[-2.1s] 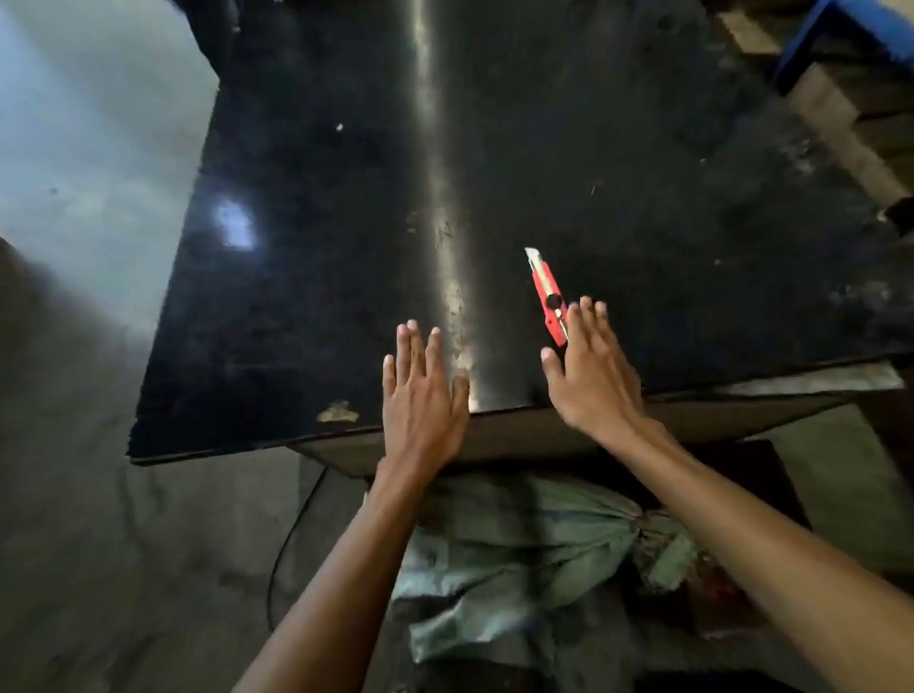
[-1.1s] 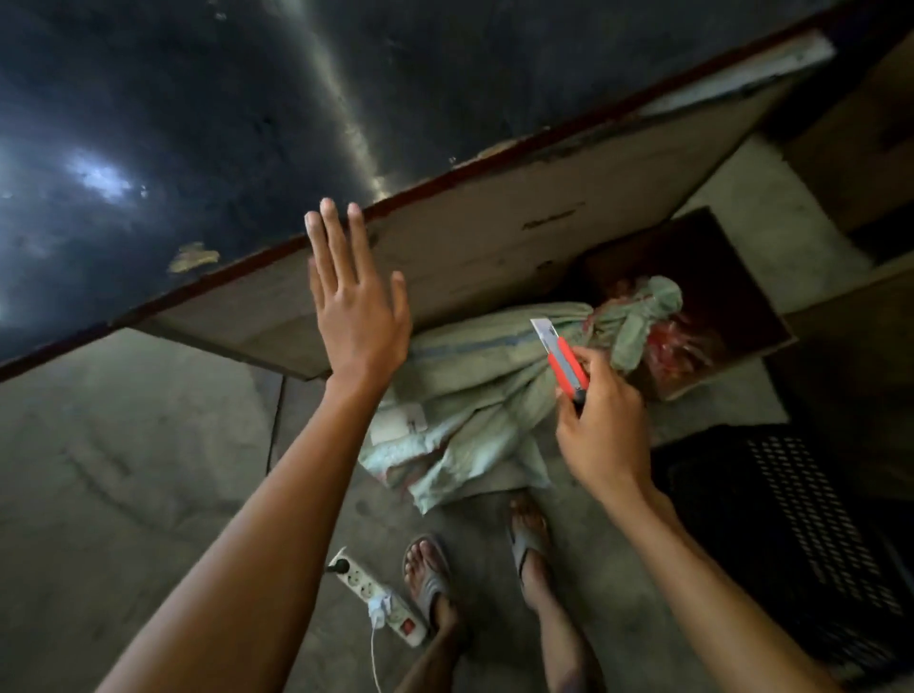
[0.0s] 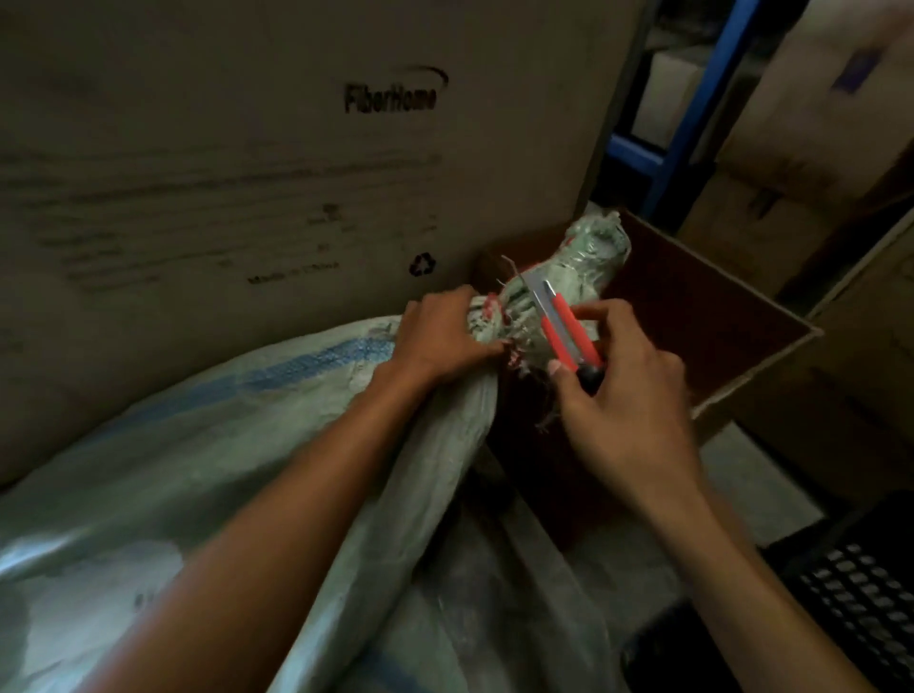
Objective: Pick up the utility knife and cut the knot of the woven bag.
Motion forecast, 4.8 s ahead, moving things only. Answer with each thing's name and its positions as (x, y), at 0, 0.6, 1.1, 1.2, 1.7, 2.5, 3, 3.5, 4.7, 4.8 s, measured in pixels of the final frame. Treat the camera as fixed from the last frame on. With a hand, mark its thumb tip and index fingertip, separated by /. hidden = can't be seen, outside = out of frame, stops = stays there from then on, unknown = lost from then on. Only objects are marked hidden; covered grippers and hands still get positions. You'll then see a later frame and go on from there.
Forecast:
red utility knife: (567, 336) (234, 267) (134, 453) (102, 482) (183, 490) (251, 505) (256, 506) (263, 497) (318, 482) (305, 493)
green woven bag: (336, 486) (222, 575) (182, 576) (187, 575) (222, 553) (238, 554) (245, 552) (247, 541) (270, 541) (274, 538)
left hand: (511, 346)/(478, 310) (105, 305)/(236, 352) (5, 383)/(102, 391) outside/(111, 375) (109, 366)/(155, 364) (144, 391)/(176, 431) (136, 391)/(187, 443) (117, 390)/(188, 442) (182, 397)/(242, 439) (176, 401)/(223, 464)
right hand: (545, 366)/(566, 309) (220, 298)/(228, 225) (205, 461)/(125, 382) (179, 491)/(105, 398) (267, 532)/(207, 407) (318, 547)/(274, 426) (318, 546)/(270, 419) (304, 536)/(264, 413) (372, 519)/(312, 425) (361, 526)/(297, 430)

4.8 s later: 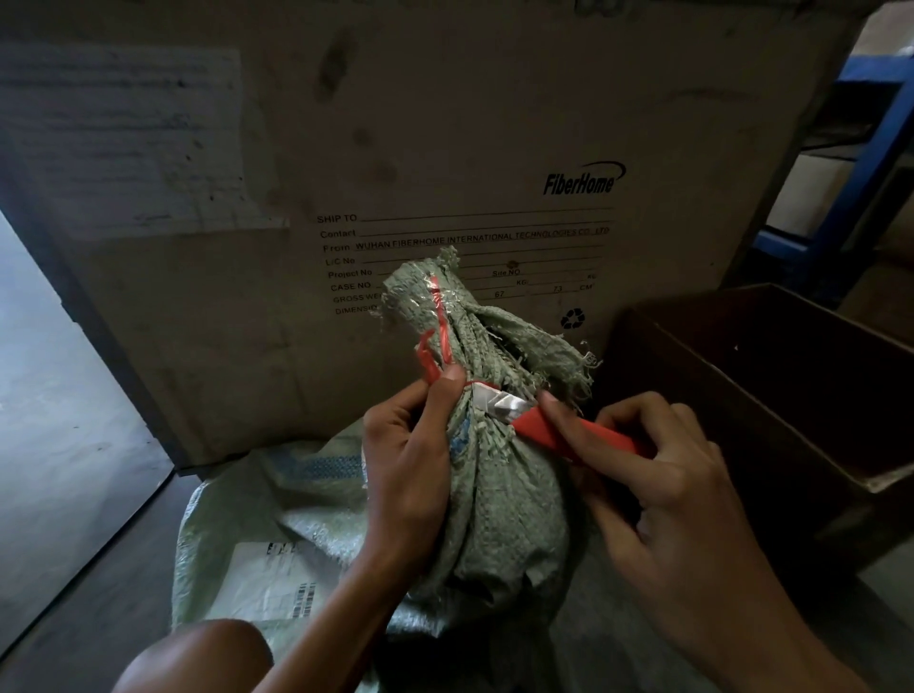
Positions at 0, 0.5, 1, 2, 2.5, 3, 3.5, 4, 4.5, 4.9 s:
red utility knife: (560, 432) (565, 444) (566, 436) (552, 436) (572, 437) (563, 445) (695, 369) (640, 397) (636, 397) (614, 412)
green woven bag: (457, 514) (464, 513) (471, 515) (473, 517) (490, 513) (494, 525) (478, 514) (511, 549) (484, 547) (472, 552)
left hand: (451, 365)/(461, 425) (460, 365)/(462, 426) (461, 366)/(469, 418) (448, 369)/(472, 427) (463, 368)/(476, 433) (456, 382)/(448, 446) (464, 383)/(474, 434) (559, 468)/(500, 386) (440, 354)/(488, 371) (447, 383)/(483, 388)
right hand: (576, 485)/(548, 390) (581, 493)/(547, 402) (579, 505)/(554, 395) (561, 504)/(541, 395) (562, 515)/(553, 393) (526, 514)/(535, 404) (691, 380)/(708, 328) (574, 405)/(581, 404) (582, 421)/(589, 406) (548, 441)/(578, 425)

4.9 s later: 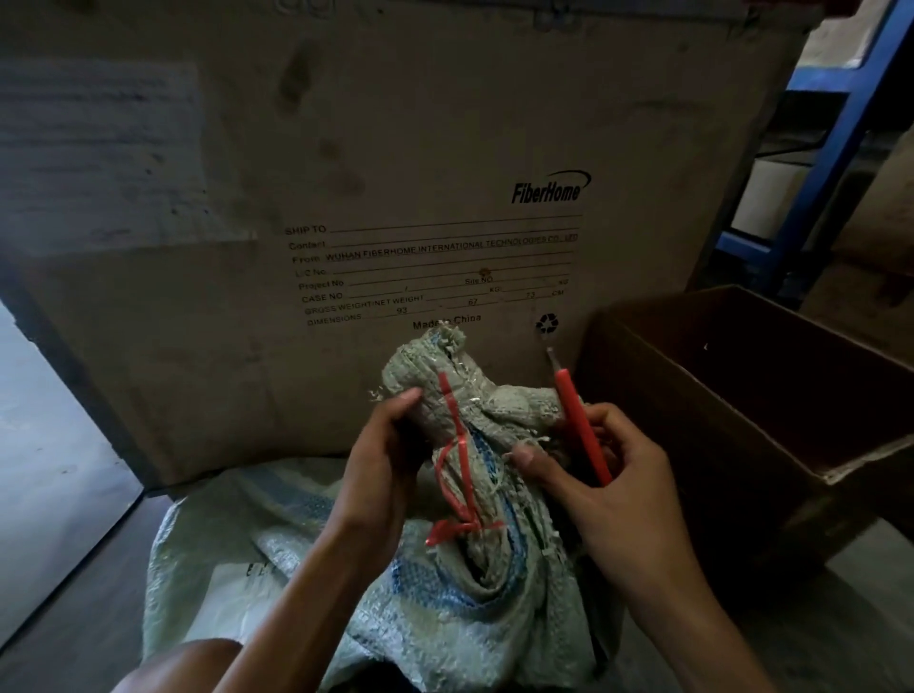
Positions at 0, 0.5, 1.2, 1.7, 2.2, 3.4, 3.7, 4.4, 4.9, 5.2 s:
red utility knife: (578, 419) (596, 399) (523, 416) (562, 449) (587, 425) (610, 413) (508, 453) (474, 472) (605, 427) (580, 446)
green woven bag: (443, 564) (448, 552) (438, 563) (418, 550) (481, 591) (431, 585) (410, 577) (410, 575) (429, 581) (459, 617)
left hand: (416, 394)/(454, 398) (409, 393)/(451, 410) (445, 403)/(448, 394) (360, 369)/(398, 396) (502, 431)/(513, 424) (427, 395)/(401, 406) (391, 365)/(421, 412) (382, 383)/(396, 415) (376, 366)/(438, 415) (443, 394)/(504, 457)
right hand: (515, 450)/(545, 432) (578, 418)/(566, 377) (534, 452)/(529, 364) (545, 461)/(526, 426) (534, 444)/(532, 427) (573, 418)/(564, 432) (505, 472)/(488, 412) (471, 516)/(455, 414) (541, 469)/(556, 452) (529, 516)/(532, 447)

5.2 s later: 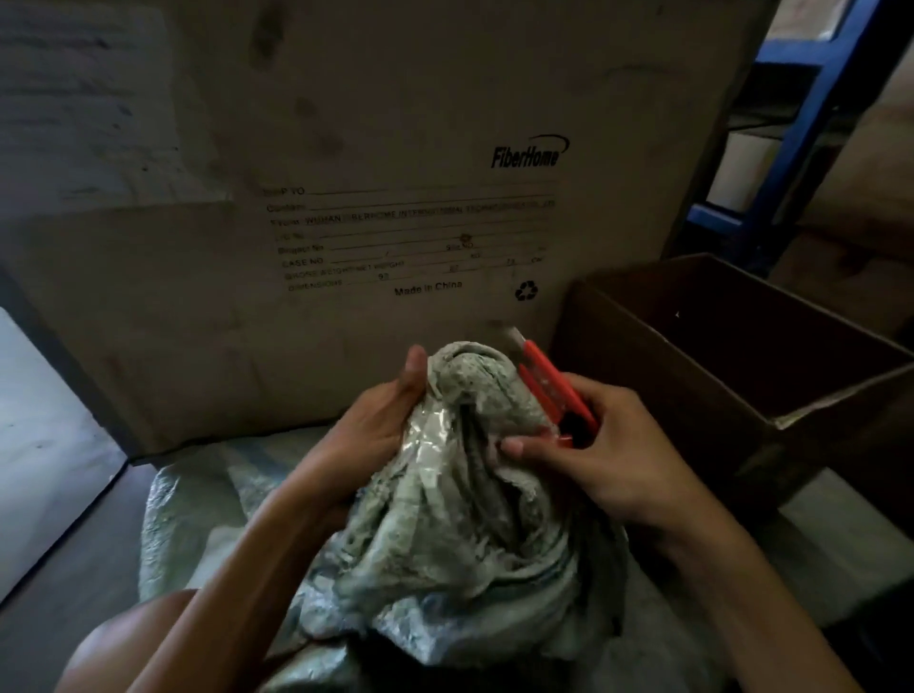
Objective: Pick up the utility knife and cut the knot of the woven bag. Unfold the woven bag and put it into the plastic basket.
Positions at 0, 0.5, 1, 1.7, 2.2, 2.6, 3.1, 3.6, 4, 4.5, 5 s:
red utility knife: (554, 390) (533, 409) (499, 423) (571, 642) outside stops
green woven bag: (443, 543) (418, 533) (413, 535) (414, 595) (395, 551) (403, 525) (421, 515) (441, 517) (440, 540) (436, 557) (430, 536)
left hand: (425, 338)/(483, 403) (401, 371)/(351, 408) (398, 382)/(370, 354) (431, 458)/(429, 410) (388, 368)/(397, 365) (357, 376)/(372, 381) (356, 349)/(394, 339) (400, 436)/(391, 389) (407, 462)/(429, 388) (455, 432)/(428, 435) (368, 406)/(371, 390)
right hand: (507, 454)/(511, 395) (497, 466)/(509, 405) (523, 387)/(507, 393) (592, 678)/(592, 654) (537, 390)/(507, 412) (500, 371)/(486, 384) (483, 455)/(489, 358) (553, 402)/(543, 356) (544, 391)/(527, 419) (507, 432)/(509, 383) (573, 425)/(546, 381)

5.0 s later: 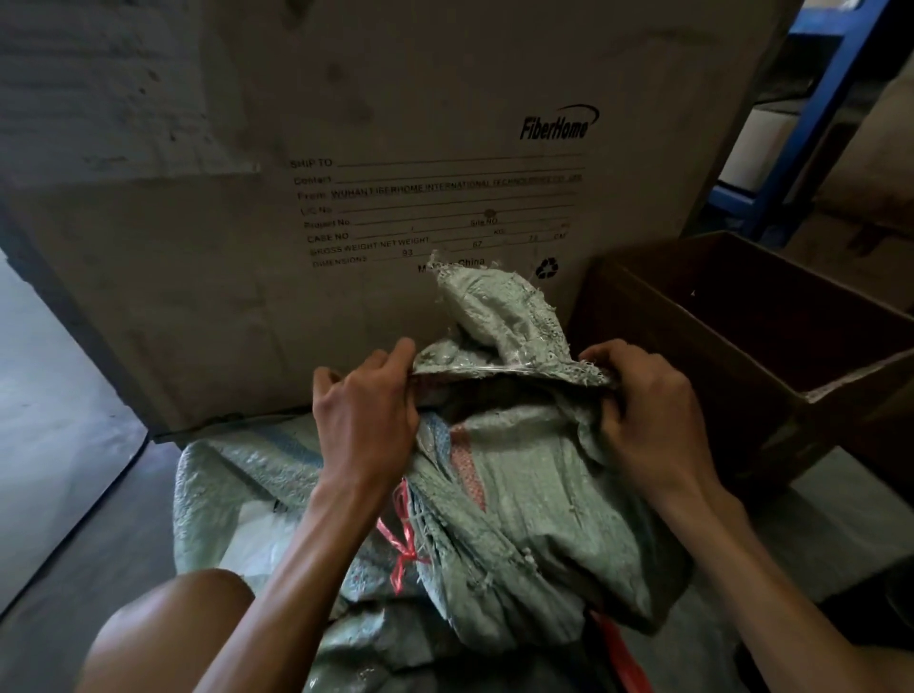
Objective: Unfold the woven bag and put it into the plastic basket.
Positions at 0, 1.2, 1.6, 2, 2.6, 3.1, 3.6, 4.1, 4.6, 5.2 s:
green woven bag: (471, 507) (476, 521) (464, 535) (470, 501) (454, 529) (457, 507) (465, 386) hidden hidden hidden
left hand: (405, 381)/(408, 365) (435, 357)/(420, 389) (422, 355)/(412, 387) (334, 342)/(346, 357) (414, 393)/(337, 330) (479, 428)/(436, 380) (420, 347)/(405, 353) unknown
right hand: (609, 399)/(583, 356) (577, 377)/(590, 385) (521, 437)/(543, 452) (612, 406)/(612, 412) (556, 482)/(565, 397) (505, 447)/(534, 378) (541, 376)/(580, 364) unknown

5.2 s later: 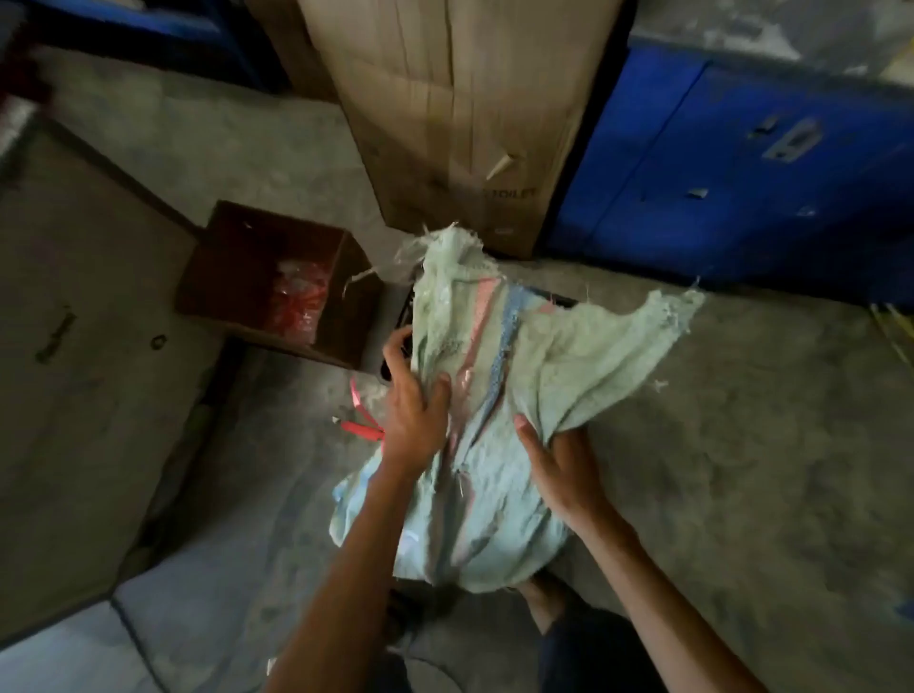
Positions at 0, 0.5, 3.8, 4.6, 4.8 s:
green woven bag: (486, 421) (471, 473) (446, 468) (440, 455) (444, 482)
left hand: (440, 379)/(415, 334) (463, 379)/(451, 379) (338, 536)/(331, 523) (358, 506)/(357, 514) (337, 487)/(348, 510)
right hand: (519, 414)/(531, 374) (511, 391)/(524, 393) (518, 516)/(544, 506) (462, 555)/(477, 556) (507, 590)/(497, 609)

